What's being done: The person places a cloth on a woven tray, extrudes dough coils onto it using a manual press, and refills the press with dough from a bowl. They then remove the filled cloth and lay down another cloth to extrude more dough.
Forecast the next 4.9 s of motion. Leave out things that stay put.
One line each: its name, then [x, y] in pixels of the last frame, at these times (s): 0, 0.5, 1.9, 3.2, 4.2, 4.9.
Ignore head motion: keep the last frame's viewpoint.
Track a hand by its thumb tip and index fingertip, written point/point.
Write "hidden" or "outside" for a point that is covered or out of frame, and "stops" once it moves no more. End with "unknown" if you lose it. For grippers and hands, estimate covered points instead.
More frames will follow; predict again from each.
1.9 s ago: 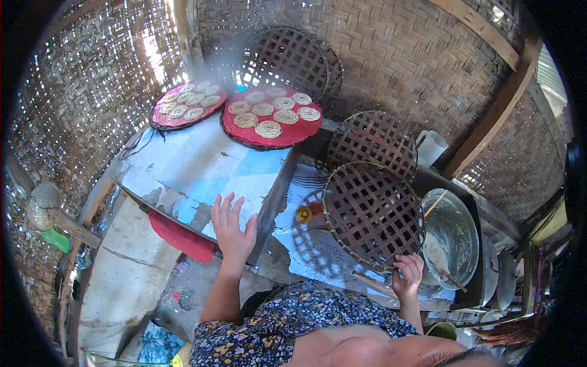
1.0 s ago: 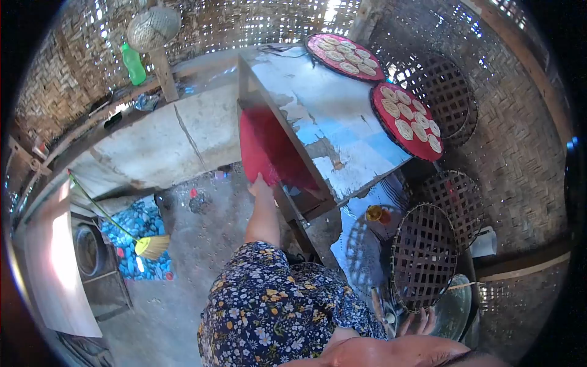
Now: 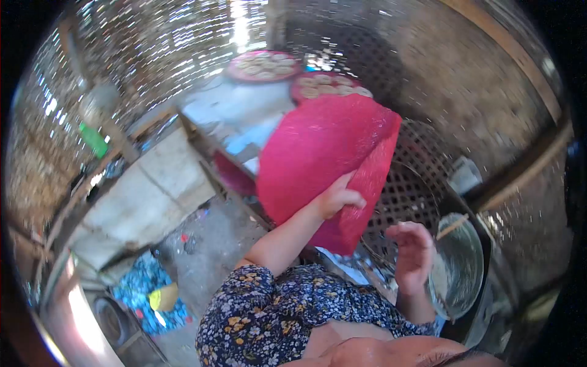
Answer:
round red cloth: [326, 161] [404, 211] [404, 210] [396, 209] [399, 217] [394, 213]
wooden-handled dough press plunger: [376, 280] [376, 280] [376, 280] [376, 280] [376, 280] [390, 301]
dough press barrel with dark handles: hidden [399, 281] [399, 281] [399, 281] [399, 281] [381, 290]
left hand: [363, 202]/[375, 174] [434, 248]/[432, 219] [381, 160]/[373, 135] [366, 217]/[357, 195] [352, 215]/[340, 187] [354, 195]/[344, 170]
right hand: [409, 270]/[408, 228] [488, 361]/[501, 342] [505, 323]/[522, 272] [438, 232]/[442, 231] [423, 281]/[429, 280] [399, 329]/[412, 310]

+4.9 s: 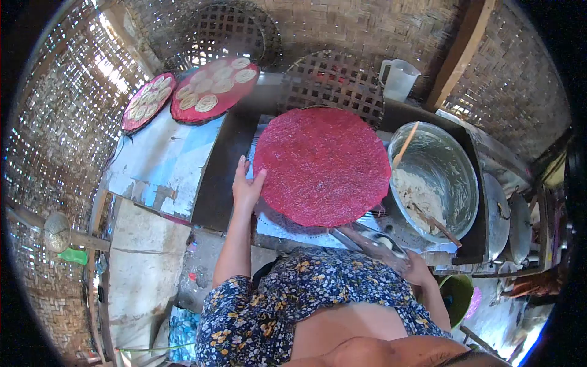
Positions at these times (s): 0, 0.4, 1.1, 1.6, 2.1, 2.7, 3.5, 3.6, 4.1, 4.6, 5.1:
wooden-handled dough press plunger: [378, 250] [443, 238] [350, 193] [347, 176] [335, 178] [334, 178] [364, 177] [363, 173] [363, 165] [388, 147] [311, 162]
dough press barrel with dark handles: [360, 246] [427, 234] [334, 212] [339, 190] [331, 187] [328, 178] [322, 160] [322, 158] [331, 155] [363, 136] [300, 181]
left hand: [264, 176]/[242, 157] [268, 176]/[246, 157] [234, 118]/[298, 79] [271, 97]/[300, 88] [257, 108]/[278, 123] [233, 97]/[254, 120] [273, 83]/[309, 97] [311, 93]/[351, 109] [345, 161]/[351, 168] [319, 204]/[317, 183] [210, 93]/[252, 73]
right hand: [401, 276]/[406, 249] [444, 294]/[441, 270] [416, 272]/[377, 249] [411, 212]/[378, 220] [398, 224]/[391, 225] [404, 239]/[398, 203] [400, 245]/[404, 212] [396, 241]/[400, 209] [390, 230]/[393, 201] [402, 215]/[398, 198] [368, 195]/[354, 217]

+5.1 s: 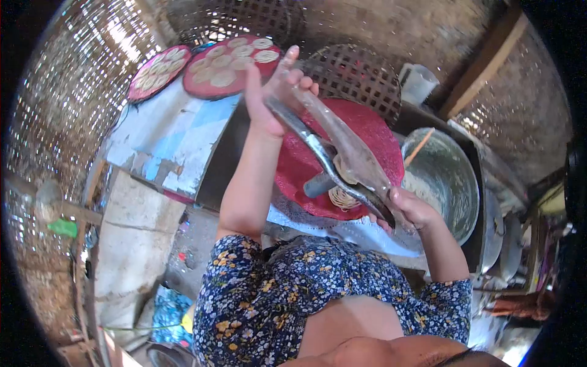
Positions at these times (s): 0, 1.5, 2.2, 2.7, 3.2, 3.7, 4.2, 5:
wooden-handled dough press plunger: [353, 151] [334, 157] [345, 151] [383, 134] [386, 121] [460, 200] [484, 223] [476, 187]
dough press barrel with dark handles: [328, 170] [303, 163] [313, 140] [361, 125] [365, 132] [410, 205] [411, 201] [434, 179]
left hand: [243, 64]/[294, 51] [211, 85]/[249, 63] [337, 151]/[340, 148] [317, 174]/[315, 156] [375, 142]/[360, 124] [395, 202]/[398, 193] [400, 200]/[401, 193] [455, 191]/[457, 168]
right hand: [397, 192]/[374, 212] [380, 200]/[377, 197] [383, 197]/[386, 192] [405, 182]/[400, 185] [407, 171]/[391, 177] [441, 226]/[460, 185] [485, 211]/[499, 187] [491, 203]/[489, 190]

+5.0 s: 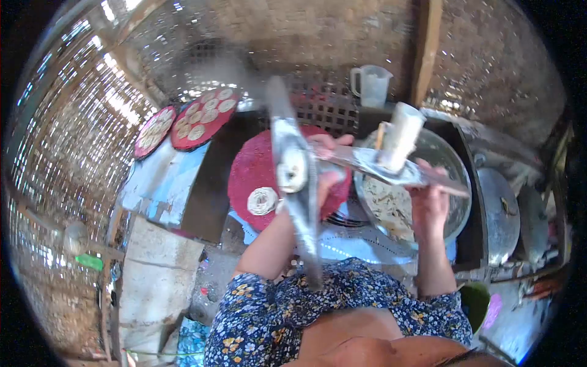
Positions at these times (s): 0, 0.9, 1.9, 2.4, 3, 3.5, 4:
wooden-handled dough press plunger: [390, 167] [352, 209] [343, 220] [357, 180] [351, 188] [379, 207] [360, 199]
dough press barrel with dark handles: [293, 174] [287, 198] [291, 202] [367, 186] [359, 169] [348, 146] [311, 143]
dough knife with brown wooden handle: hidden [438, 214] [436, 207] [436, 172] [429, 174] [400, 196] [423, 180]
left hand: [338, 180]/[328, 154] [308, 211]/[297, 182] [323, 195]/[316, 183] [374, 191]/[369, 171] [361, 174]/[354, 164] [356, 147]/[362, 146] [333, 146]/[327, 133]
right hand: [437, 181]/[435, 166] [442, 219]/[442, 217] [455, 216]/[453, 212] [456, 186]/[449, 164] [444, 182]/[443, 173] [411, 204]/[420, 198] [436, 202]/[440, 199]

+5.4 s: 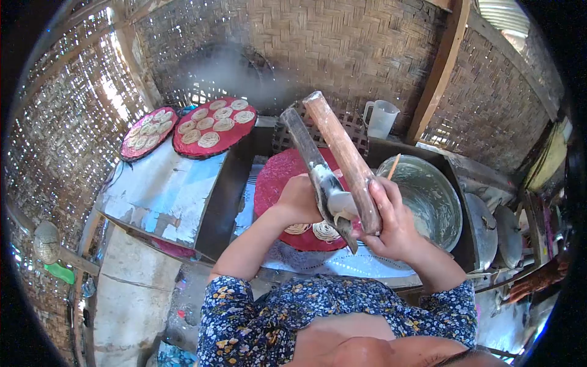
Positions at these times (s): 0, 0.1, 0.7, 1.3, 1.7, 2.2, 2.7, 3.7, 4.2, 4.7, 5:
wooden-handled dough press plunger: [347, 161] [340, 157] [361, 164] [366, 170] [369, 160] [368, 155] [382, 168] [399, 158] [354, 156] [331, 163] [327, 157]
dough press barrel with dark handles: [326, 188] [327, 185] [342, 199] [356, 187] [351, 164] [352, 157] [366, 169] [382, 155] [341, 170] [319, 174] [310, 167]
left hand: [333, 210]/[342, 171] [337, 212]/[339, 178] [295, 128]/[325, 73] [302, 120]/[323, 125] [293, 106]/[321, 105] [299, 96]/[327, 93] [321, 110]/[355, 105] [351, 201]/[351, 184] [271, 97]/[305, 90] [255, 124]/[280, 112] [240, 113]/[267, 98]
right hand: [354, 234]/[369, 182] [346, 229]/[359, 178] [420, 233]/[370, 232] [397, 202]/[388, 213] [402, 201]/[394, 196] [407, 210]/[398, 192] [417, 224]/[410, 204] [418, 204]/[411, 194] [386, 178]/[375, 206] [369, 181]/[368, 194] [364, 187]/[359, 189]

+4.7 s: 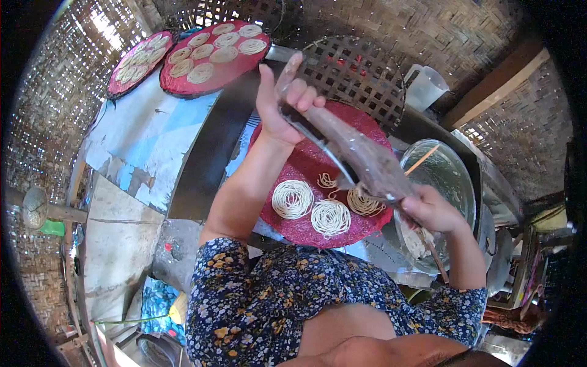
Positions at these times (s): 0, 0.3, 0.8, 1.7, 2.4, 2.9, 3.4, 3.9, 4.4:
wooden-handled dough press plunger: [360, 154] [359, 153] [358, 155] [374, 155] [390, 136] [220, 212] [212, 213] stops
dough press barrel with dark handles: [338, 167] [327, 160] [323, 159] [339, 133] [365, 131] [247, 224] [238, 224] stops
left hand: [253, 66]/[297, 53] [225, 51]/[275, 28] [212, 42]/[276, 17] [363, 143]/[367, 153] [331, 168]/[341, 122] [223, 177]/[239, 165] [199, 188]/[228, 165] [201, 182]/[220, 163] [204, 174]/[223, 168]
right hand: [405, 199]/[394, 202] [395, 210]/[385, 196] [391, 215]/[390, 181] [405, 219]/[407, 202] [410, 215]/[401, 200] [397, 214]/[398, 207] [388, 213]/[391, 210] [390, 200]/[390, 199] [424, 210]/[424, 203]

